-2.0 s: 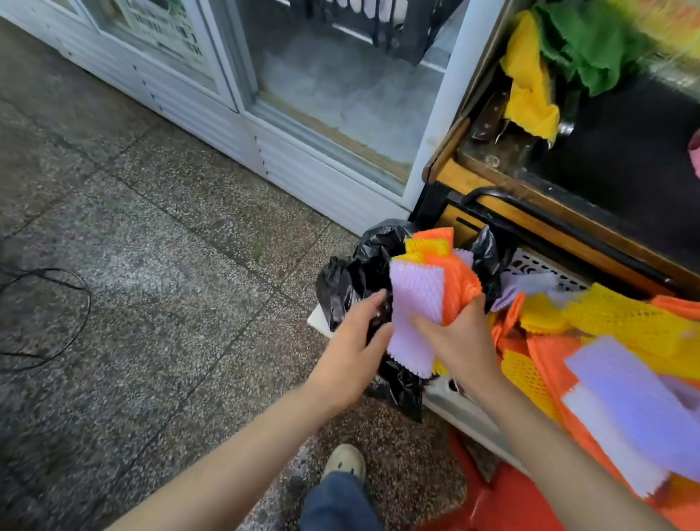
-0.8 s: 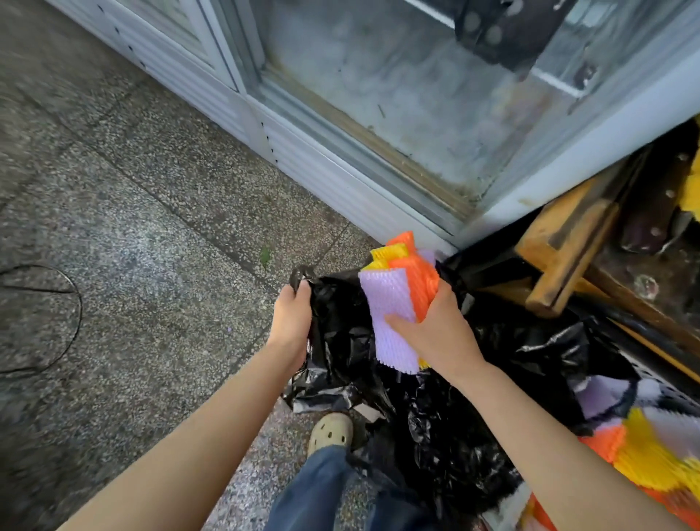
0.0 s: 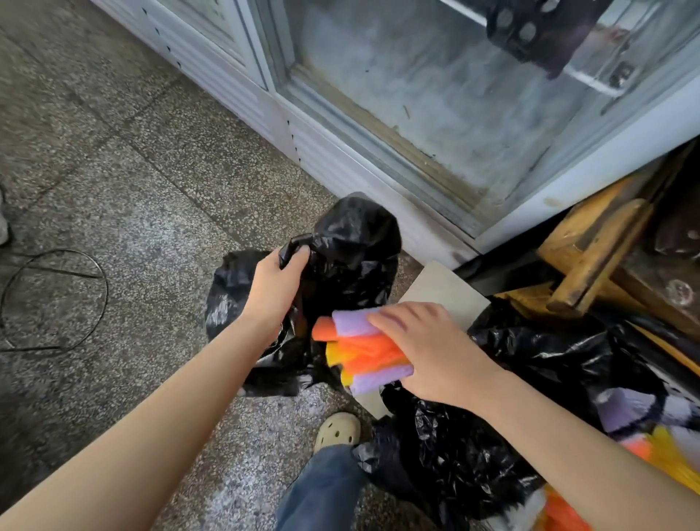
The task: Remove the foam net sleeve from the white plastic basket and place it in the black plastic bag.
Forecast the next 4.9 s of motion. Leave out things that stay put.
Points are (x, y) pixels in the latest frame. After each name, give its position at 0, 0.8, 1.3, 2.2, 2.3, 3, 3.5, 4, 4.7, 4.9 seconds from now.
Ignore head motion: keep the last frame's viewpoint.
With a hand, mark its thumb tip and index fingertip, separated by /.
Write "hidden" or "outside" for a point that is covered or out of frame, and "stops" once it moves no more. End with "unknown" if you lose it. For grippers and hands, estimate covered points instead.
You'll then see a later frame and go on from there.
black plastic bag: (312, 290) (375, 260) (429, 360) outside outside outside outside outside outside outside
bundle of purple, orange and yellow foam sleeves: (361, 350) (389, 306) (468, 344) (631, 386) outside (693, 476) (690, 482) (504, 461) (442, 390) outside
left hand: (310, 245)/(315, 262) (368, 267)/(374, 287) (466, 408)/(438, 402) outside/(573, 485) outside/(605, 495) outside/(560, 513) outside outside outside outside
right hand: (409, 377)/(376, 319) (423, 369)/(423, 303) (538, 396)/(536, 375) outside outside outside outside outside outside outside

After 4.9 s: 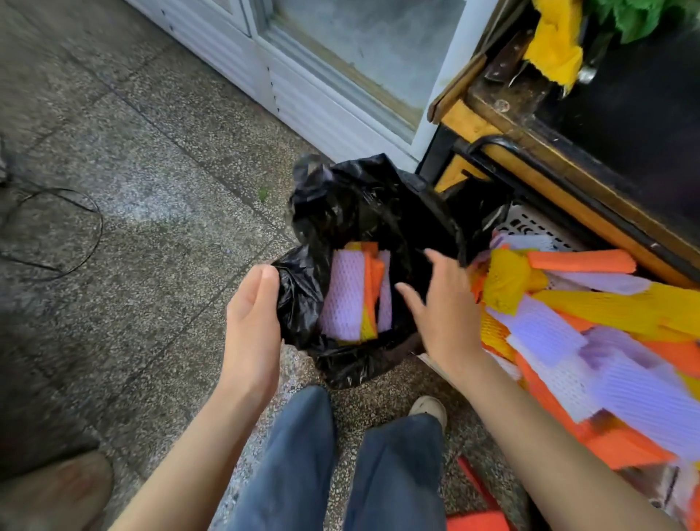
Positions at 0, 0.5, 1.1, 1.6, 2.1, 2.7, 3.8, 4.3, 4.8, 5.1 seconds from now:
black plastic bag: (366, 257) (321, 299) (254, 397) (308, 420) (313, 409) (336, 435) stops
bunch of white and purple foam sleeves: hidden hidden hidden hidden hidden hidden (606, 370) (688, 423) (618, 443) (582, 436)
left hand: (272, 267)/(276, 294) (192, 332)/(208, 350) (134, 413)/(149, 417) (224, 433)/(223, 434) (259, 432)/(253, 421) (313, 337)/(310, 325) (570, 356)/(565, 332) (678, 422)/(662, 407) (646, 465)/(614, 407) (597, 447)/(576, 409)
right hand: (397, 281)/(426, 250) (341, 277)/(352, 286) (341, 368)/(341, 369) (356, 365)/(360, 361) (359, 372)/(347, 361) (344, 333)/(340, 320) (635, 397)/(675, 355) outside outside (575, 492)/(661, 450)

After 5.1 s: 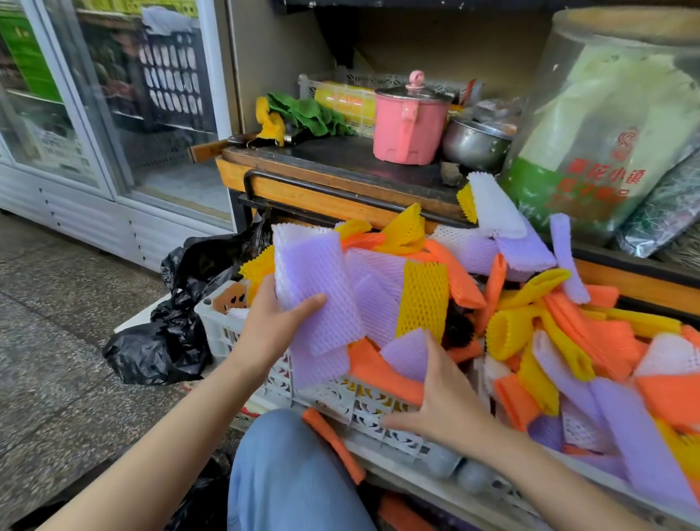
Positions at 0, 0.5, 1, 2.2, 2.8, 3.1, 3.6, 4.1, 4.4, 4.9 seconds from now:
black plastic bag: (175, 498) (175, 498) (175, 498) (175, 498) (175, 498) (175, 498) outside (5, 446) (16, 449) (20, 485)
bunch of white and purple foam sleeves: (317, 301) (259, 324) (224, 357) (139, 436) (117, 439) (134, 451) (124, 528) (125, 468) (119, 454) (135, 509)
orange foam sleeve: (383, 372) (398, 294) (260, 307) (182, 392) (154, 400) (161, 409) (115, 500) (137, 436) (140, 451) (145, 482)
narrow orange foam sleeve: (334, 443) (334, 443) (334, 443) (225, 400) hidden hidden hidden hidden hidden hidden
left hand: (323, 296)/(303, 276) (275, 313)/(248, 297) (270, 334)/(239, 316) (196, 416)/(142, 405) (114, 473)/(122, 453) outside outside outside (8, 503)/(8, 513) outside
right hand: (376, 416)/(424, 325) (401, 316)/(412, 293) (269, 322)/(260, 310) (233, 408)/(234, 396) (121, 469)/(164, 405) (136, 466)/(165, 423) (130, 526)/(141, 489) (125, 465)/(158, 442) (129, 440)/(165, 439) (138, 488)/(152, 462)

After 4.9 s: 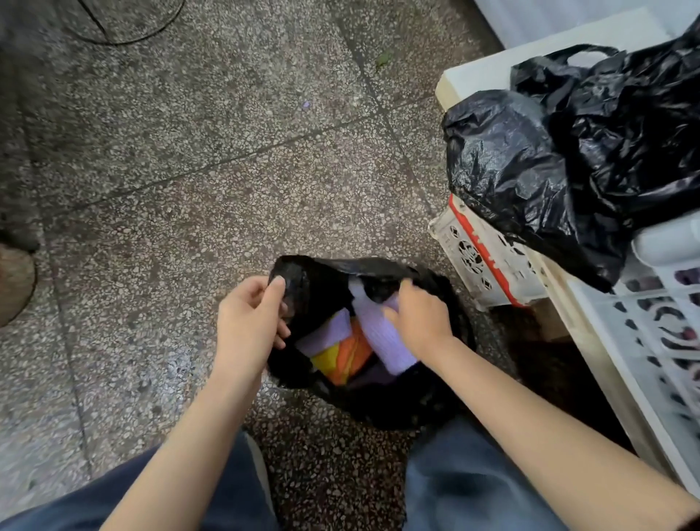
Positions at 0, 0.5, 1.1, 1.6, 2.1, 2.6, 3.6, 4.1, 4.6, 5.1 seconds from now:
black plastic bag: (366, 339) (367, 361) (402, 353) stops
bunch of white and purple foam sleeves: (383, 328) (337, 358) (340, 402) stops
orange foam sleeve: (396, 303) (390, 336) hidden hidden hidden hidden hidden hidden hidden hidden
left hand: (275, 277)/(282, 297) (275, 321)/(280, 337) (565, 428)/(533, 364) unknown
right hand: (386, 301)/(404, 281) (356, 373)/(354, 341) outside unknown

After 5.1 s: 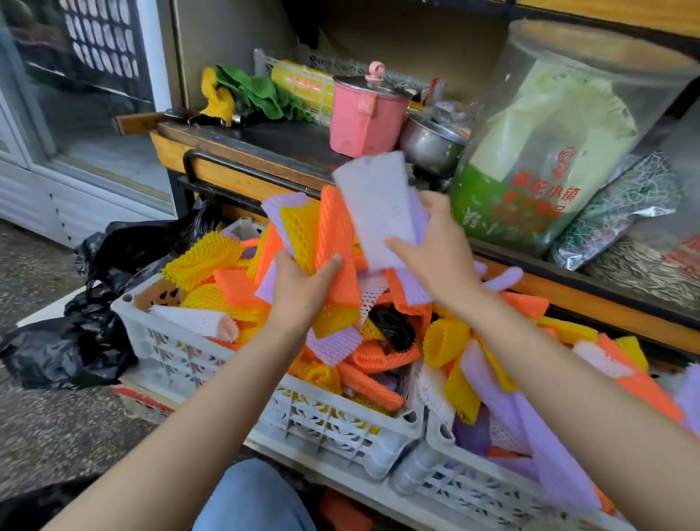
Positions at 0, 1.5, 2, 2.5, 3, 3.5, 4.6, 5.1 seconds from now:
black plastic bag: (38, 506) (38, 506) (38, 506) (38, 506) (38, 506) outside outside outside
bundle of yellow, purple, orange and white foam sleeves: (314, 257) (336, 323) (278, 330) outside outside outside outside outside
left hand: (347, 249)/(316, 243) (363, 309)/(321, 289) (307, 310)/(263, 291) outside/(21, 401) outside outside outside outside
right hand: (385, 244)/(412, 202) (461, 311)/(465, 286) (397, 260)/(435, 246) outside/(84, 353) outside/(59, 445) outside outside/(93, 525) outside

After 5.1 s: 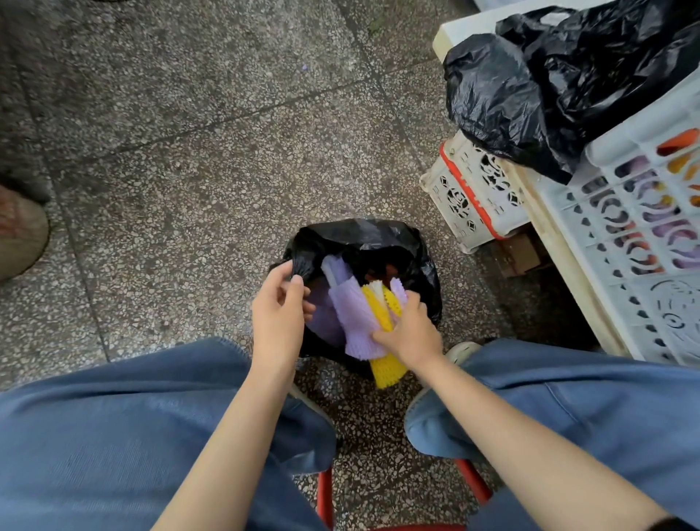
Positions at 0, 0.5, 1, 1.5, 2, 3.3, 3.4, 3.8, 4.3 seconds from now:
black plastic bag: (361, 290) (364, 278) (359, 288) (390, 314) stops
bundle of yellow, purple, orange and white foam sleeves: (372, 323) (345, 264) (328, 287) (390, 332) stops
bunch of purple foam sleeves: outside outside outside outside outside outside outside outside (645, 164)
left hand: (292, 275)/(292, 258) (285, 286)/(298, 273) (281, 283)/(290, 269) (371, 267)/(365, 253) outside outside outside outside outside
right hand: (371, 330)/(404, 296) (335, 268)/(376, 263) (341, 314)/(333, 292) (520, 261)/(505, 243) outside outside outside outside outside

